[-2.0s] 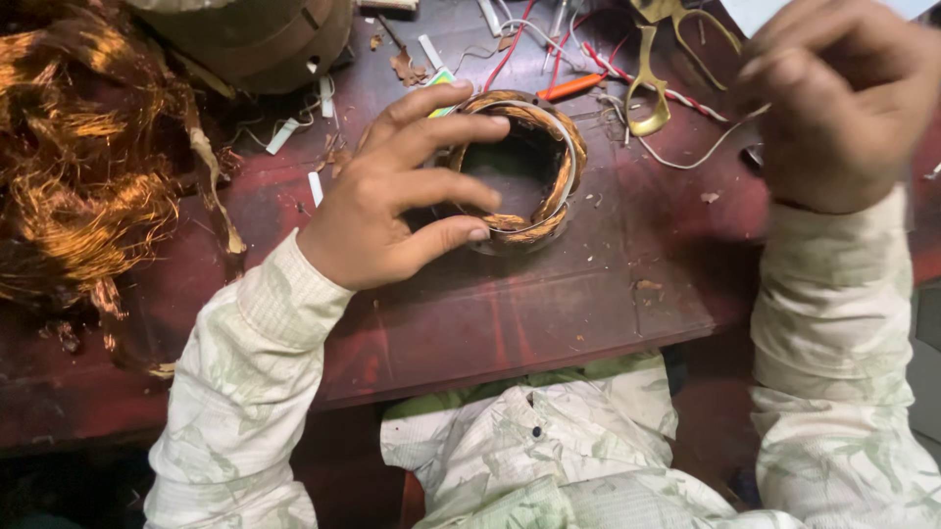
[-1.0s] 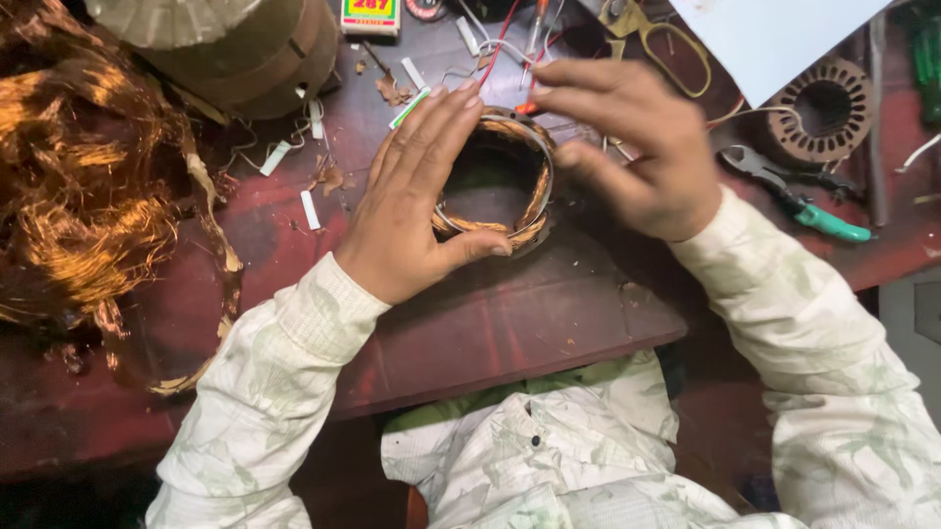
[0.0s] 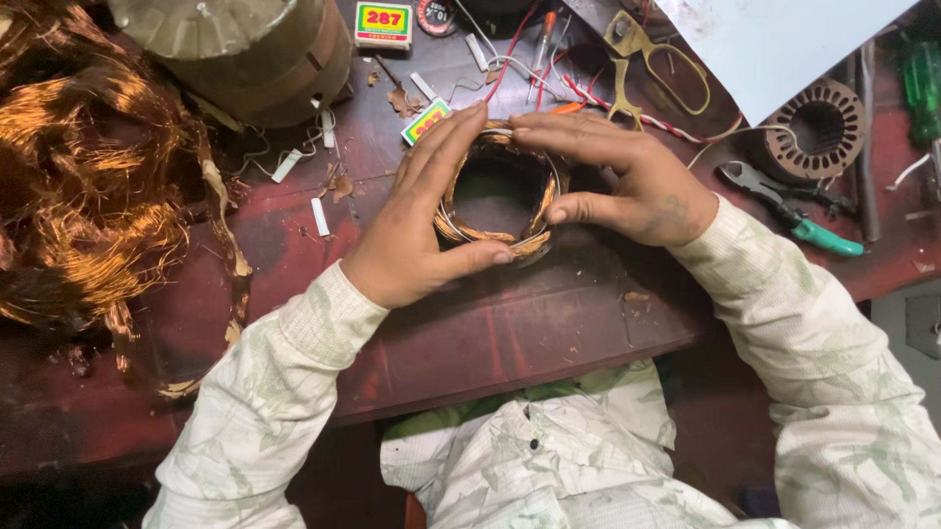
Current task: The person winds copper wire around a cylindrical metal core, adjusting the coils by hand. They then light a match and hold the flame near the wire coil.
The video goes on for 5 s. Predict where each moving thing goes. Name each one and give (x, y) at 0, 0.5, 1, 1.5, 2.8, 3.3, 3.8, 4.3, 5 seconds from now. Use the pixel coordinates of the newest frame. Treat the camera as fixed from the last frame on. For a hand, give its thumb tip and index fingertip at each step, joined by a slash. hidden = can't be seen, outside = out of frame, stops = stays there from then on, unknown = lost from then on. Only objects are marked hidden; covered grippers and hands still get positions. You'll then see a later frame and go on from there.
copper-wound stator core: (500, 191) (498, 193) (501, 187) (504, 186) (495, 160) stops
green and red matchbox: (426, 123) (426, 123) (426, 123) (426, 123) (426, 123) (419, 153) (399, 151) (499, 286) (526, 275)
left hand: (509, 259)/(476, 116) (511, 260)/(481, 118) (512, 260)/(489, 126) (512, 265)/(498, 131) (407, 161)/(442, 88) (416, 180)/(423, 114) (404, 162)/(385, 103) (505, 310)/(464, 251) (526, 324)/(478, 265)
right hand: (551, 224)/(522, 137) (560, 211)/(531, 126) (558, 216)/(533, 130) (560, 212)/(527, 137) (554, 301)/(529, 123) (532, 283)/(529, 110) (552, 236)/(581, 57) (516, 315)/(534, 292) (534, 297)/(550, 238)

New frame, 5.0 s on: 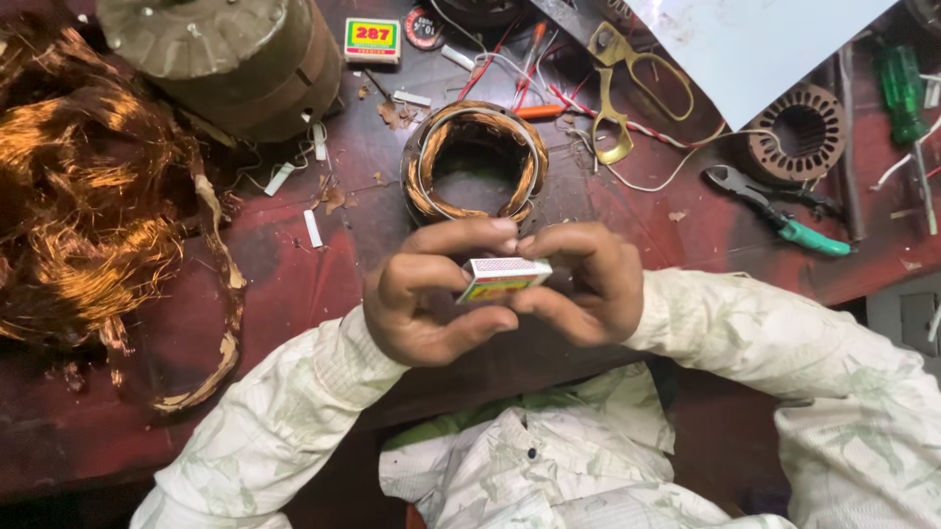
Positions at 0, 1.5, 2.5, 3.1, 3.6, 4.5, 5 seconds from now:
green and red matchbox: (503, 279) (479, 226) (521, 304) (465, 276) (347, 235) (352, 227) (359, 235)
wooden matchstick: hidden (536, 232) (503, 389) (629, 106) (648, 103) (686, 97) (678, 97)
left hand: (513, 328)/(462, 273) (470, 264)/(442, 237) (512, 367)/(535, 259) (463, 314)/(461, 238) (393, 204)/(352, 201) (400, 262)/(436, 243) (446, 286)/(452, 275)
right hand: (521, 302)/(533, 243) (557, 232)/(570, 223) (533, 383)/(535, 367) (651, 120)/(667, 114) (569, 180)/(581, 158) (667, 129)/(681, 139) (660, 127)/(678, 137)

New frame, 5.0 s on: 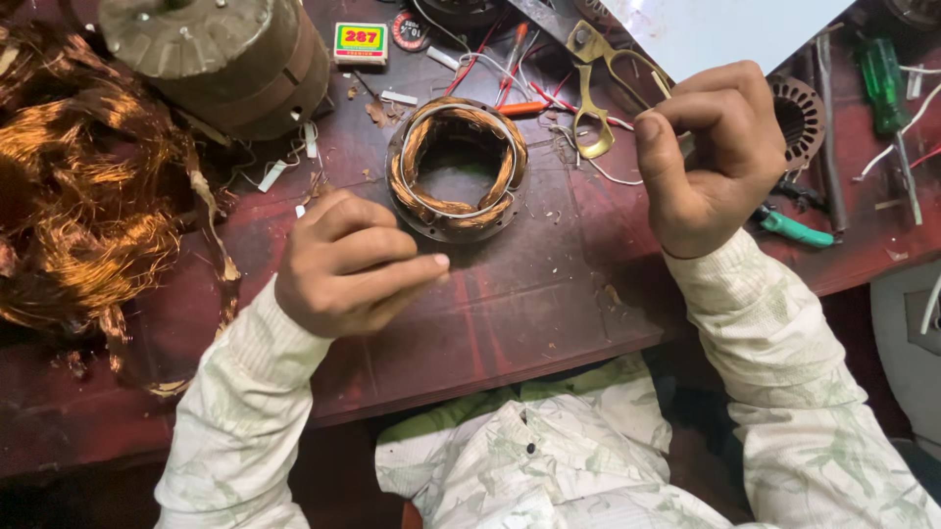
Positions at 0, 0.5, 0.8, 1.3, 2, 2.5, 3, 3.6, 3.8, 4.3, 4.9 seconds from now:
green and red matchbox: (347, 218) (352, 224) (375, 229) (377, 235) (380, 248) (358, 199) (442, 299) (365, 233) (361, 220) (367, 181) (369, 159)
wooden matchstick: (662, 85) (646, 72) (635, 64) (632, 59) (543, 258) (481, 400) (528, 328) (593, 230) (589, 239) (575, 214) (573, 216)
left hand: (435, 272)/(440, 259) (409, 208)/(399, 169) (433, 214)/(433, 196) (440, 229)/(439, 207) (446, 278)/(336, 223) (361, 262)/(353, 194) (454, 357)/(429, 283) (402, 298)/(375, 231) (391, 277)/(369, 222) (409, 216)/(362, 178) (400, 187)/(359, 161)
right hand: (644, 115)/(663, 125) (638, 105)/(640, 106) (627, 103)/(629, 101) (631, 102)/(628, 89) (732, 235)/(805, 226) (509, 398)/(498, 399) (586, 358)/(586, 345) (619, 243)/(655, 242) (608, 235)/(633, 219) (594, 216)/(600, 196) (604, 220)/(601, 199)

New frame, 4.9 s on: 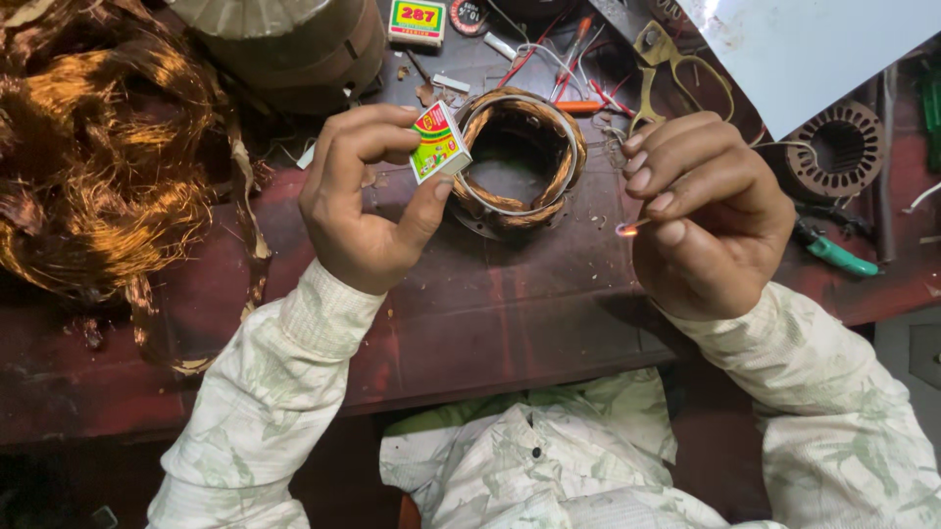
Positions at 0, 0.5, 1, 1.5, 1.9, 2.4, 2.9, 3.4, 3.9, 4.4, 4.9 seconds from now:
green and red matchbox: (438, 143) (395, 135) (402, 148) (414, 135) stops
wooden matchstick: (638, 225) (639, 221) (630, 227) (599, 221) (594, 216) (626, 216) (629, 239) (590, 211) (596, 215) (593, 223) (589, 247)
left hand: (447, 171)/(407, 139) (412, 163)/(381, 108) (409, 183)/(395, 102) (406, 181)/(405, 104) (411, 170)/(413, 110) (555, 348)/(592, 240) (491, 296)/(512, 169) (490, 277)/(496, 171) (486, 262)/(496, 165) (489, 260)/(500, 162) unknown
right hand: (675, 233)/(671, 210) (674, 231)/(672, 205) (653, 239)/(663, 227) (632, 216)/(636, 199) (624, 213)/(627, 201) (652, 210)/(660, 198) (654, 242)/(660, 236) (624, 218)/(619, 207) (634, 218)/(626, 210) (628, 226)/(619, 217) (622, 247)/(615, 237)

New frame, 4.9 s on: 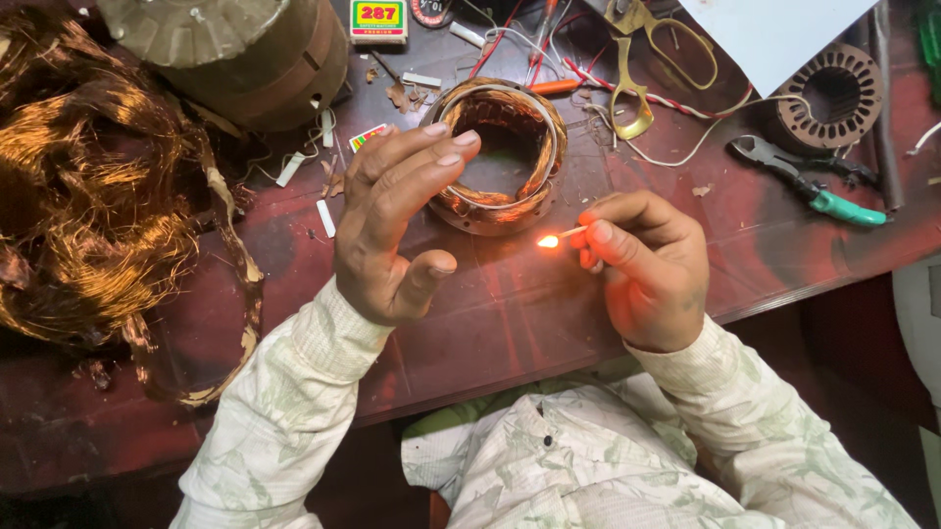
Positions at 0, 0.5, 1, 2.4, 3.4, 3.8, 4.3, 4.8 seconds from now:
wooden matchstick: (569, 234) (568, 239) (535, 271) (503, 276) (497, 284) (509, 291) (641, 186) (635, 161)
right hand: (603, 230)/(595, 221) (596, 235)/(590, 231) (564, 268)/(560, 255) (529, 274)/(521, 267) (524, 279)/(514, 272) (537, 287)/(529, 280) (667, 187)/(654, 185) (660, 162)/(643, 154)

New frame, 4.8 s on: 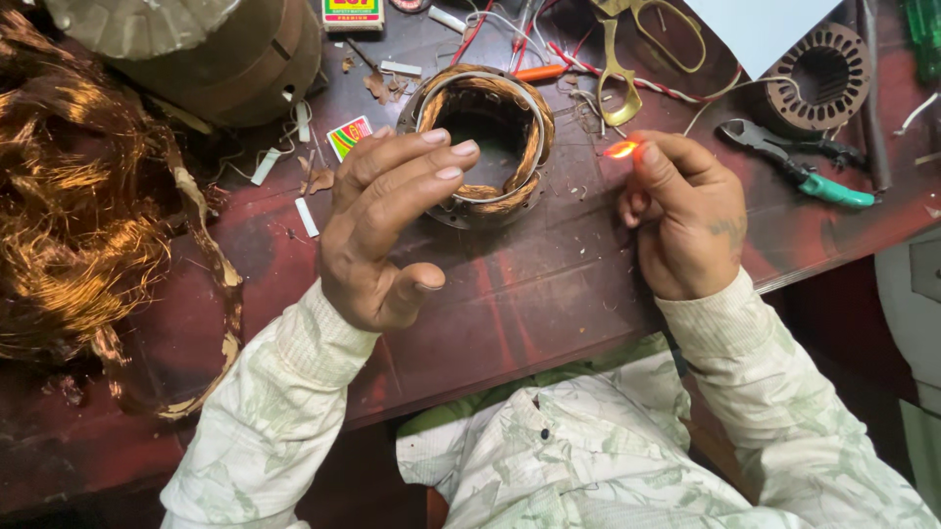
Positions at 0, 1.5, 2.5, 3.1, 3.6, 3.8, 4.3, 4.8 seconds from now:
wooden matchstick: (623, 150) (641, 156) (653, 158) (666, 171) (621, 173) stops
left hand: (438, 281)/(451, 180) (437, 281)/(448, 178) (438, 278)/(450, 180) (440, 278)/(449, 180) (427, 255)/(435, 168) (401, 203)/(410, 146) (389, 204)/(431, 110) (473, 248)/(446, 167)
right hand: (648, 150)/(632, 143) (666, 157)/(649, 149) (683, 159)/(666, 153) (696, 168)/(679, 169) (790, 217)/(742, 243) (568, 346)/(615, 342) (489, 410)/(529, 377) (491, 412)/(525, 378)

